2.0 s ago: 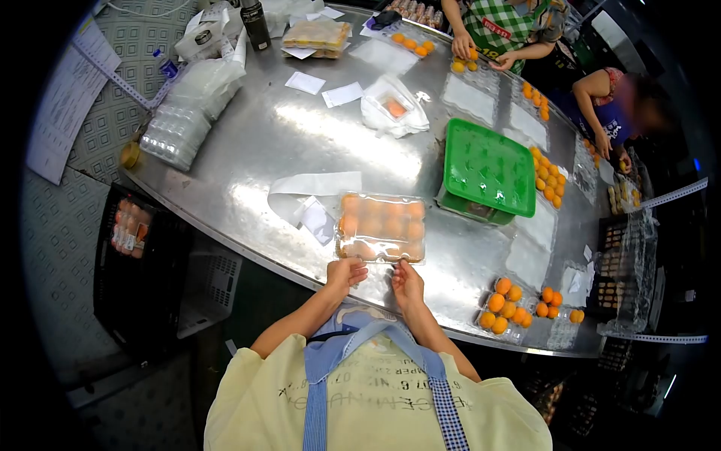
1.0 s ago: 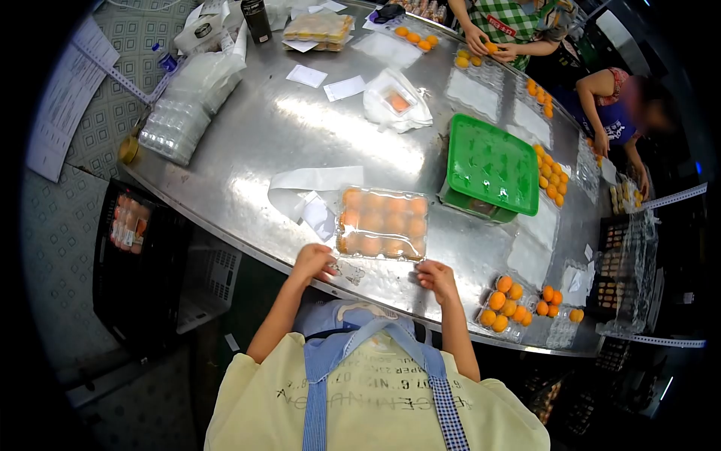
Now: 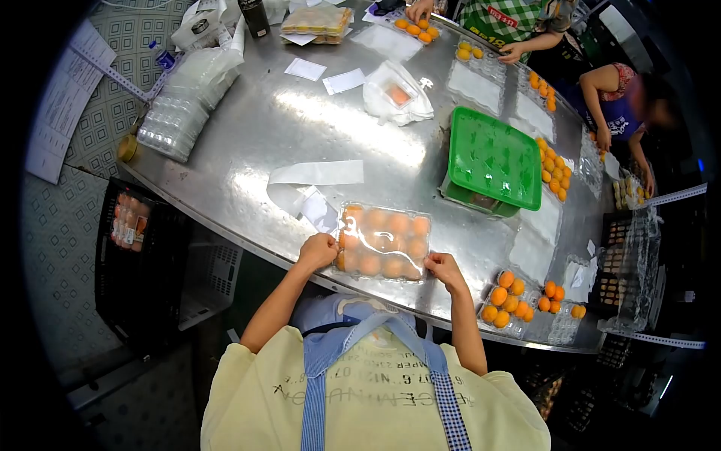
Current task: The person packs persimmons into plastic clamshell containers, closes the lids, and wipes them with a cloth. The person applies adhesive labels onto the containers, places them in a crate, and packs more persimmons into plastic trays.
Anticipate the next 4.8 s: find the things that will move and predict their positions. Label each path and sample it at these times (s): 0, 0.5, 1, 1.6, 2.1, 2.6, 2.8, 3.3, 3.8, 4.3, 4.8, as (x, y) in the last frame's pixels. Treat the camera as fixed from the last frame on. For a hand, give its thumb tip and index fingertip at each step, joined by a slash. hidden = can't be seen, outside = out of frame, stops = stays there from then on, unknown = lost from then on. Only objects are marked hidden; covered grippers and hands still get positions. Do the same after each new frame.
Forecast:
clear clamshell of persimmons: (383, 242) (383, 243) (384, 244) (381, 241) (347, 235) (393, 252) (395, 247) stops
long white backing strip: (315, 173) (315, 173) (315, 173) (315, 173) (315, 173) (315, 173) (315, 173) (315, 173) (310, 172) (306, 137) (300, 91)
white rectangular paper scrap: (318, 210) (318, 210) (318, 210) (318, 210) (318, 210) (318, 210) (318, 210) (318, 210) (322, 214) (302, 163) (295, 141)
left hand: (337, 246)/(333, 247) (337, 247)/(334, 247) (336, 247)/(337, 240) (327, 233)/(330, 223) (291, 223)/(303, 213) (361, 249)/(357, 233) (358, 232)/(360, 229) (348, 233)/(354, 235) (319, 208)/(302, 181) (293, 160)/(287, 157) (290, 95)/(285, 89)
right hand: (424, 260)/(424, 266) (424, 260)/(423, 264) (424, 256)/(424, 249) (413, 256)/(414, 241) (383, 248)/(386, 238) (424, 253)/(436, 248) (415, 235)/(441, 220) (423, 247)/(442, 231) (450, 250)/(458, 239) (393, 190)/(391, 184) (399, 28)/(399, 26)

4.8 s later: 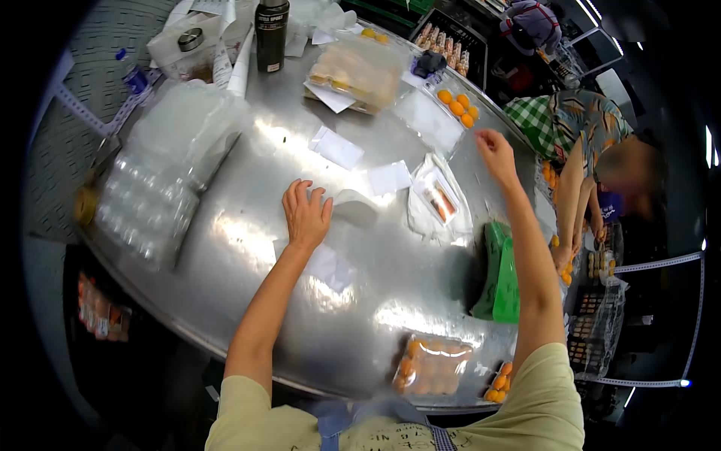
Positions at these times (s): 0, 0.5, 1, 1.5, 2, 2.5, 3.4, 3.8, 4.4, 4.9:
dark grey and purple cloth: (428, 64) (428, 71) (443, 51) (649, 250) (497, 392) (451, 378) (445, 362) (438, 385) (471, 391) (394, 336)
long white backing strip: (344, 200) (351, 171) stops
left hand: (330, 202)/(321, 190) (351, 163)/(351, 150) (353, 163)/(350, 149) (370, 187)/(365, 167) (392, 372)/(391, 365) (389, 368)/(385, 357) (393, 369)/(392, 364) (396, 372)/(394, 365) (432, 385)/(424, 365) (395, 316)/(389, 309)
right hand: (479, 139)/(477, 133) (428, 72)/(430, 70) (466, 38)/(466, 33) (676, 285)/(687, 263) (522, 374)/(508, 369) (452, 374)/(468, 358) (454, 358)/(469, 343) (437, 386)/(450, 369) (485, 384)/(484, 379) (462, 360)/(467, 346)

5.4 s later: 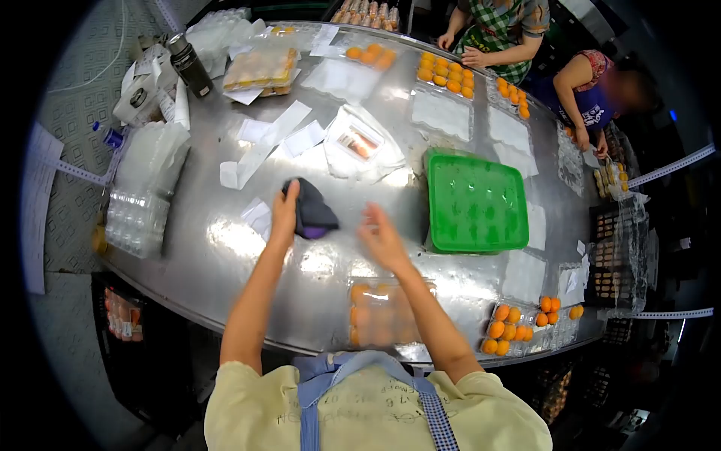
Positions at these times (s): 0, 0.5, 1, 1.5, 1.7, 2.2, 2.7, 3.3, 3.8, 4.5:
dark grey and purple cloth: (311, 210) (283, 206) (258, 197) (256, 199) (256, 199) (256, 203) (252, 220) (263, 249) stops
persimmon picture label: (359, 143) (359, 143) (357, 145) (362, 142) (363, 144) (379, 130) (384, 212) (385, 296) (371, 358) (373, 359)
left hand: (294, 181)/(298, 187) (268, 188)/(263, 177) (255, 214)/(249, 201) (249, 227)/(246, 219) (249, 230)/(247, 222) (258, 232)/(252, 222) (215, 218)/(225, 214) (326, 295)/(316, 265) (359, 319)/(366, 330) (367, 334)/(371, 335)
right hand: (357, 229)/(364, 208) (354, 197)/(362, 182) (360, 151)/(376, 142) (371, 147)/(382, 143) (377, 143)/(383, 142) (391, 134)/(395, 136) (401, 223)/(402, 220) (403, 311)/(405, 305) (382, 349)/(383, 345) (386, 355)/(389, 358)

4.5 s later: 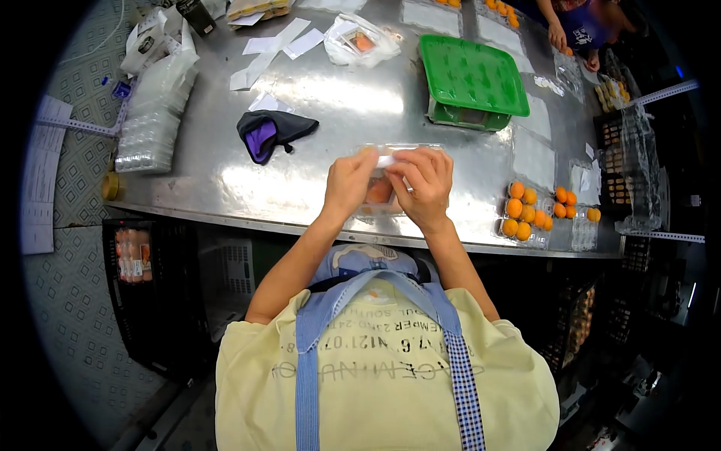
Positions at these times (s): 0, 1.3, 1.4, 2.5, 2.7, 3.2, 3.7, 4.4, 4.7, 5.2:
persimmon picture label: (381, 188) (403, 206) (406, 207) (401, 192) (419, 188) (405, 187) (403, 177) stops
white label backing sheet: hidden hidden hidden (359, 154) (312, 170) (307, 175) stops
left hand: (372, 152)/(378, 167) (380, 159)/(376, 179) (383, 158)/(380, 179) (340, 131)/(348, 146) (296, 147)/(296, 154) (383, 183)/(378, 186) (387, 172)/(378, 177) (388, 172)/(379, 176) (386, 173)/(378, 175) (395, 170)/(391, 143)
right hand: (394, 172)/(397, 169) (410, 183)/(417, 179) (414, 184)/(420, 180) (416, 213)/(425, 211) (446, 200)/(450, 200) (431, 186)/(430, 187) (427, 178)/(428, 181) (426, 175)/(429, 178) (425, 178)/(429, 176) (415, 167)/(429, 146)

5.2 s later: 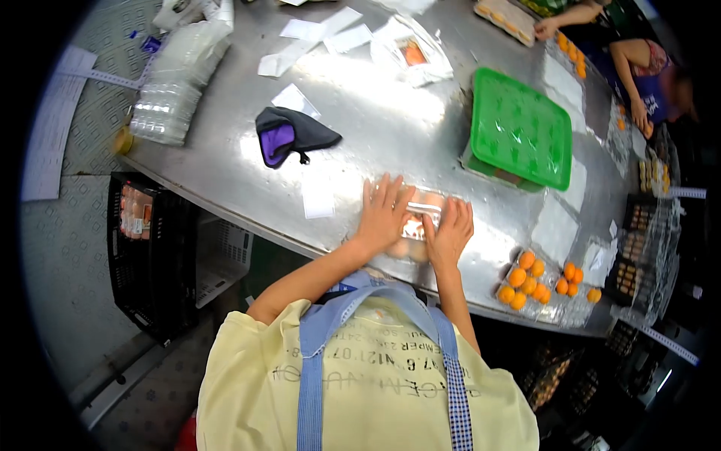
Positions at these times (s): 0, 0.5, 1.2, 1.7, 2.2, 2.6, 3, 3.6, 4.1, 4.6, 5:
long strip of barcode labels: hidden (224, 3) (224, 3) (224, 3) outside outside (178, 16) (213, 62) (221, 63) (222, 102) (209, 113)
right hand: (430, 217)/(451, 200) (442, 218)/(451, 201) (365, 182)/(367, 169) (303, 144)/(306, 146) (307, 149)/(309, 149) (304, 146)/(306, 147) (304, 146)/(306, 147) (294, 146)/(294, 148) (295, 115)/(302, 113) (345, 68)/(322, 78) (287, 149)/(294, 140)

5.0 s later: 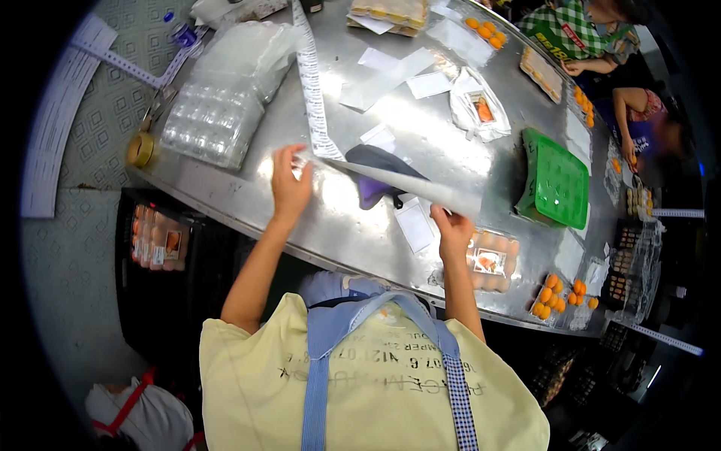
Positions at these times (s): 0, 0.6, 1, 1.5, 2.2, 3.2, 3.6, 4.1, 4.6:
long strip of barcode labels: (324, 147) (355, 211) (360, 191) (366, 192) (361, 189) (341, 178) stops
small white barcode label: hidden hidden hidden hidden (402, 261) (461, 256) (467, 293) (489, 294) (493, 290)
left hand: (309, 161)/(306, 151) (382, 288)/(385, 276) (390, 280)/(382, 260) (399, 296)/(380, 268) (399, 281)/(390, 251) (316, 218)/(319, 180) (461, 278)/(457, 281) (489, 288)/(481, 292) (495, 286)/(491, 284)
right hand: (432, 207)/(438, 199) (412, 272)/(397, 263) (402, 275)/(400, 240) (413, 284)/(406, 269) (408, 275)/(410, 268) (469, 263)/(475, 261) (476, 296)/(481, 293) (487, 304)/(494, 303) (500, 299)/(502, 287)

